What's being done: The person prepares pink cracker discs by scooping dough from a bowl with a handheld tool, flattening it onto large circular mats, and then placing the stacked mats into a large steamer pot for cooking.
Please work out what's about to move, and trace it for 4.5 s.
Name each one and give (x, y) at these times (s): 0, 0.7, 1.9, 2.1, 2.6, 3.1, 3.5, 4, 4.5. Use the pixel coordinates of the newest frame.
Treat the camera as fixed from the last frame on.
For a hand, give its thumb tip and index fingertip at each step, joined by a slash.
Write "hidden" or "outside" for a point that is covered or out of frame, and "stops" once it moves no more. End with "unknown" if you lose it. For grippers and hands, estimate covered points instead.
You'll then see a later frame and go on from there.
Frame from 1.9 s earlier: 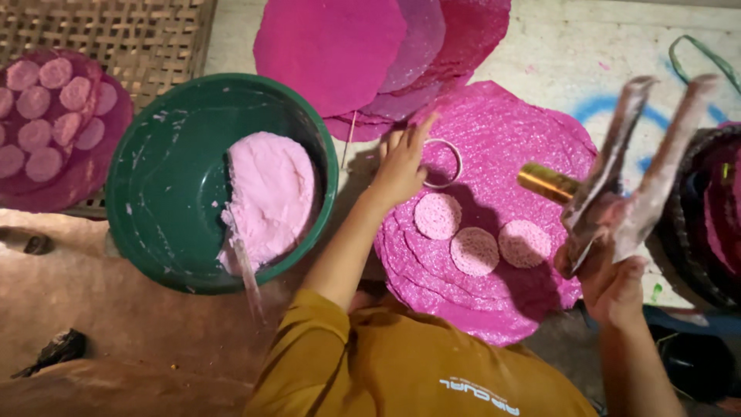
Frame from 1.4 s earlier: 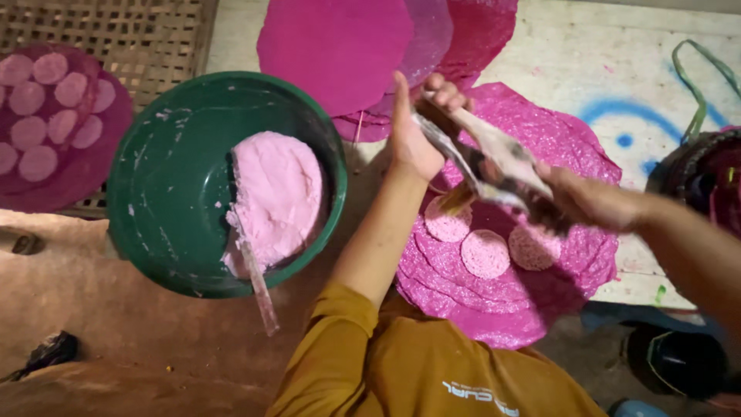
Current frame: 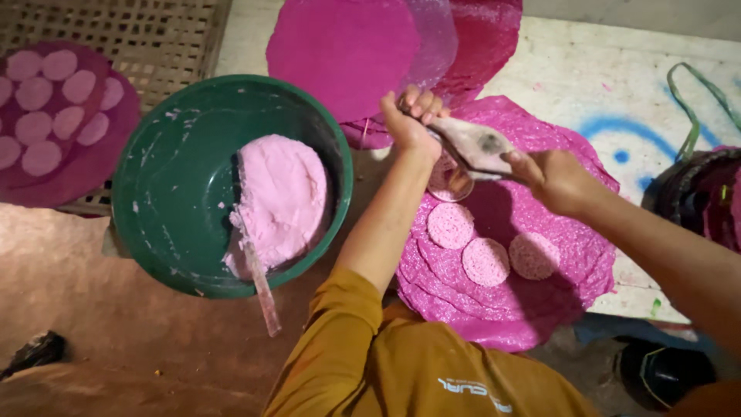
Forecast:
wooden dough press with brass nozzle: (479, 148) (477, 141) (639, 244) (654, 245) (676, 261) (396, 393) (296, 402) (192, 218) (165, 184)
thin pale ring mold: (449, 178) (449, 178) (443, 204) (443, 201) (496, 182) (440, 139) stops
long wooden dough spatula: (258, 284) (258, 284) (258, 284) (258, 284) (258, 284) (258, 284) (258, 284) (258, 284) (342, 176)
left hand: (388, 85)/(407, 105) (406, 120)/(442, 141) (452, 217)/(432, 159) (453, 222)/(434, 161) (542, 204)/(543, 108) (399, 369)/(414, 354) (278, 370)/(301, 337) (198, 255)/(217, 236) (190, 181)/(149, 154)
right hand: (505, 156)/(507, 173) (511, 159)/(505, 172) (648, 288)/(598, 255) (660, 297)/(614, 259) (666, 314)/(620, 276) (443, 413)/(446, 337) (367, 410)/(385, 388) (276, 144)/(243, 95) (337, 186)/(322, 190)

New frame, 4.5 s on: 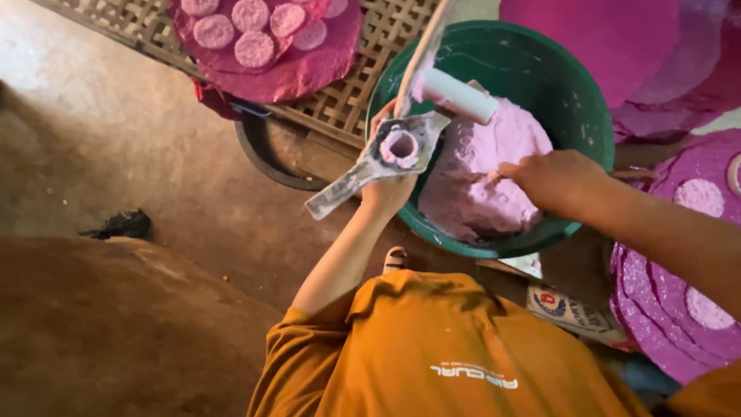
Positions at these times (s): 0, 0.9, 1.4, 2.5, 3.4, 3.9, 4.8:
wooden dough press with brass nozzle: (403, 133) (409, 131) (405, 129) (395, 121) (425, 107) (428, 153) (402, 133)
long wooden dough spatula: (556, 176) (550, 233) (620, 182) (613, 178) (561, 174) (572, 177) (592, 160)
left hand: (427, 138)/(401, 100) (427, 134)/(407, 101) (426, 136)/(405, 103) (432, 138)/(415, 124) (432, 125)/(419, 64) (439, 154)/(446, 139) (423, 152)/(419, 120)
right hand: (529, 183)/(502, 181) (510, 242)/(498, 222) (567, 196)/(539, 190) (573, 180)/(551, 156) (532, 179)/(532, 158) (505, 188)/(500, 173) (541, 167)/(520, 155)

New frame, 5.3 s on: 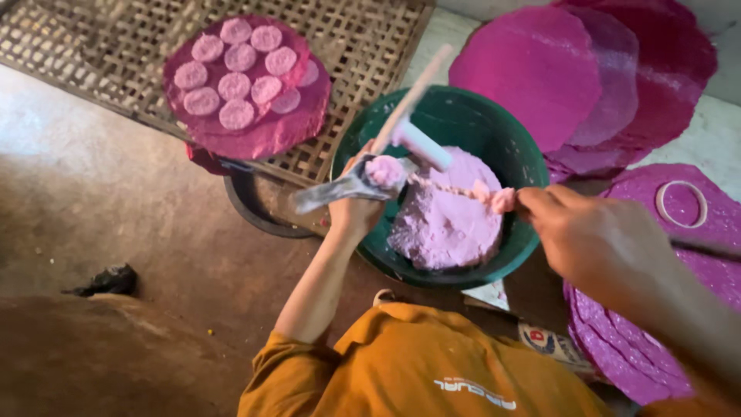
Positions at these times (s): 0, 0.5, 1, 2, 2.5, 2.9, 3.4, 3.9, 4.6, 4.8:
wooden dough press with brass nozzle: (380, 168) (406, 161) (386, 129) outside outside outside outside outside outside outside
long wooden dough spatula: (556, 213) (491, 219) (480, 237) (617, 352) stops
stack of glossy pink round mats: (666, 284) (666, 284) (666, 284) (666, 284) (666, 284) (654, 336) (693, 358) outside outside outside
left hand: (406, 187)/(387, 143) (422, 185)/(408, 142) (401, 173)/(401, 157) outside (603, 221)/(579, 206) (555, 270)/(537, 261) (585, 299)/(552, 273) (623, 353)/(602, 318) (731, 303)/outside (725, 305)/outside
right hand: (531, 223)/(529, 207) (486, 229)/(480, 222) (491, 252)/(486, 214) outside outside outside outside outside outside outside

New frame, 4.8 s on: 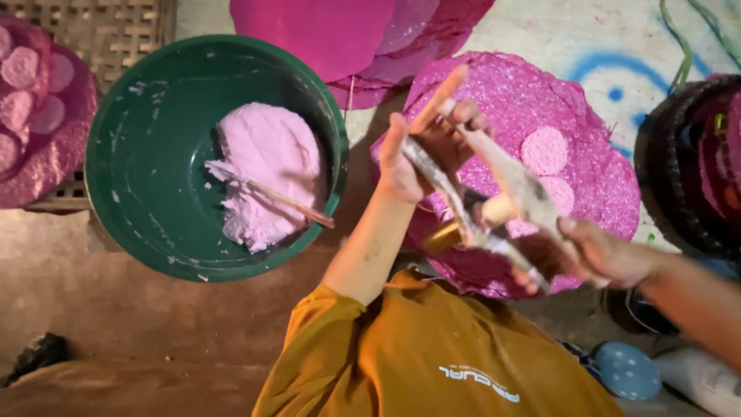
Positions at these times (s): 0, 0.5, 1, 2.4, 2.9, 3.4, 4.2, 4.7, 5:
wooden dough press with brass nozzle: (498, 203) (434, 158) (449, 148) (579, 150) (669, 215) (533, 179) (511, 145) (504, 158) (550, 134)
thin pale ring mold: (465, 67) (465, 67) (465, 67) (441, 184) (475, 161) (472, 161) (466, 160) stops
left hand: (387, 117)/(463, 73) (321, 110)/(340, 107) (344, 98)/(365, 95) (434, 222)/(447, 145) (473, 197)/(491, 117) (496, 86)/(521, 71) (440, 80)/(443, 100) (440, 83)/(441, 104) (518, 199)/(521, 153)
right hand: (558, 213)/(507, 245) (483, 167)/(486, 205) (489, 163)/(497, 176) (633, 215)/(567, 198) (707, 275)/(645, 216) (577, 203)/(550, 234) (546, 162)/(554, 172) (542, 173)/(543, 182) (597, 201)/(592, 187)

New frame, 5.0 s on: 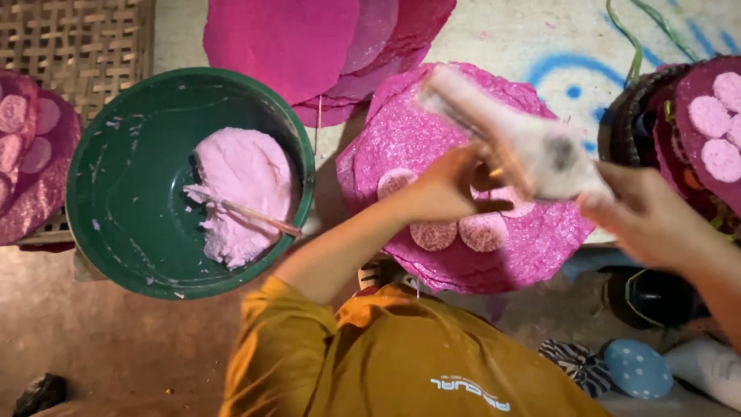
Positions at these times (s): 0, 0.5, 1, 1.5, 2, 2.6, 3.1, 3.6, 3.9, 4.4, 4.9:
wooden dough press with brass nozzle: (527, 148) (441, 345) (272, 192) (193, 147) (187, 142) (187, 121) (213, 141) (191, 133) (159, 136) (205, 136) (144, 92)
long wooden dough spatula: (255, 215) (255, 215) (255, 215) (335, 129) (345, 146) (328, 84) (265, 99) (237, 52) (212, 57) (227, 79) (250, 140)
left hand: (504, 209)/(503, 167) (447, 309)/(465, 284) (217, 230)/(254, 212) (214, 141)/(182, 123) (210, 131)/(179, 113) (209, 125)/(174, 92) (240, 145)/(222, 114) (224, 136)/(192, 96) (187, 136)/(141, 93) (226, 131)/(213, 97) (170, 103)/(128, 72)
right hand: (576, 205)/(572, 194) (483, 349)/(486, 321) (370, 84)/(357, 84) (314, 134)/(308, 125) (335, 163)/(318, 161) (348, 111)/(337, 97) (247, 126)/(234, 121) (246, 107)/(227, 102) (260, 87)/(231, 79) (225, 121)/(217, 116) (274, 153)/(265, 139)

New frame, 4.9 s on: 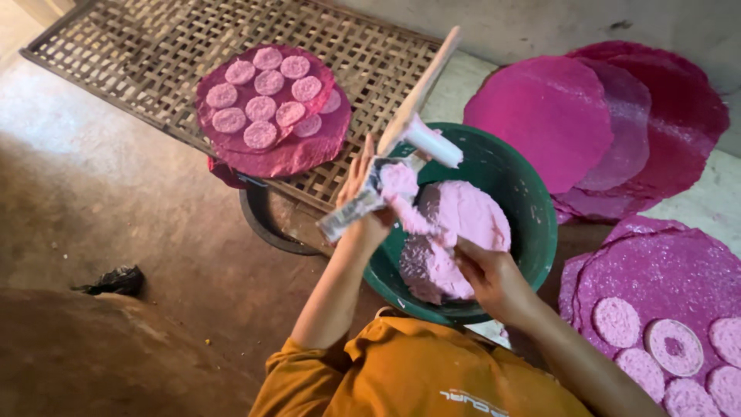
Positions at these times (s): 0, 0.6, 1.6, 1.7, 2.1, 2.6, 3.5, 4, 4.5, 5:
wooden dough press with brass nozzle: (391, 171) (381, 145) (590, 382) (602, 365) (674, 342) (642, 310) (702, 348) outside outside outside
thin pale ring mold: (674, 346) (674, 346) (674, 346) (674, 346) (674, 346) (674, 346) (674, 346) (646, 334) (608, 323) (596, 243)
long wooden dough spatula: (457, 249) (487, 251) stops
left hand: (404, 187)/(391, 154) (395, 168)/(387, 154) (553, 403)/(572, 390) (584, 399)/(600, 394) (617, 225)/(681, 235) (594, 209)/(606, 228) (554, 329)/(569, 317) (575, 343)/(607, 323) (584, 350)/(611, 286) (571, 225)/(551, 192)
right hand: (461, 262)/(456, 244) (484, 259)/(482, 241) (605, 413)/(646, 368) outside/(652, 357) (729, 389)/(660, 390) (687, 357)/(663, 397) outside/(666, 379) outside outside outside

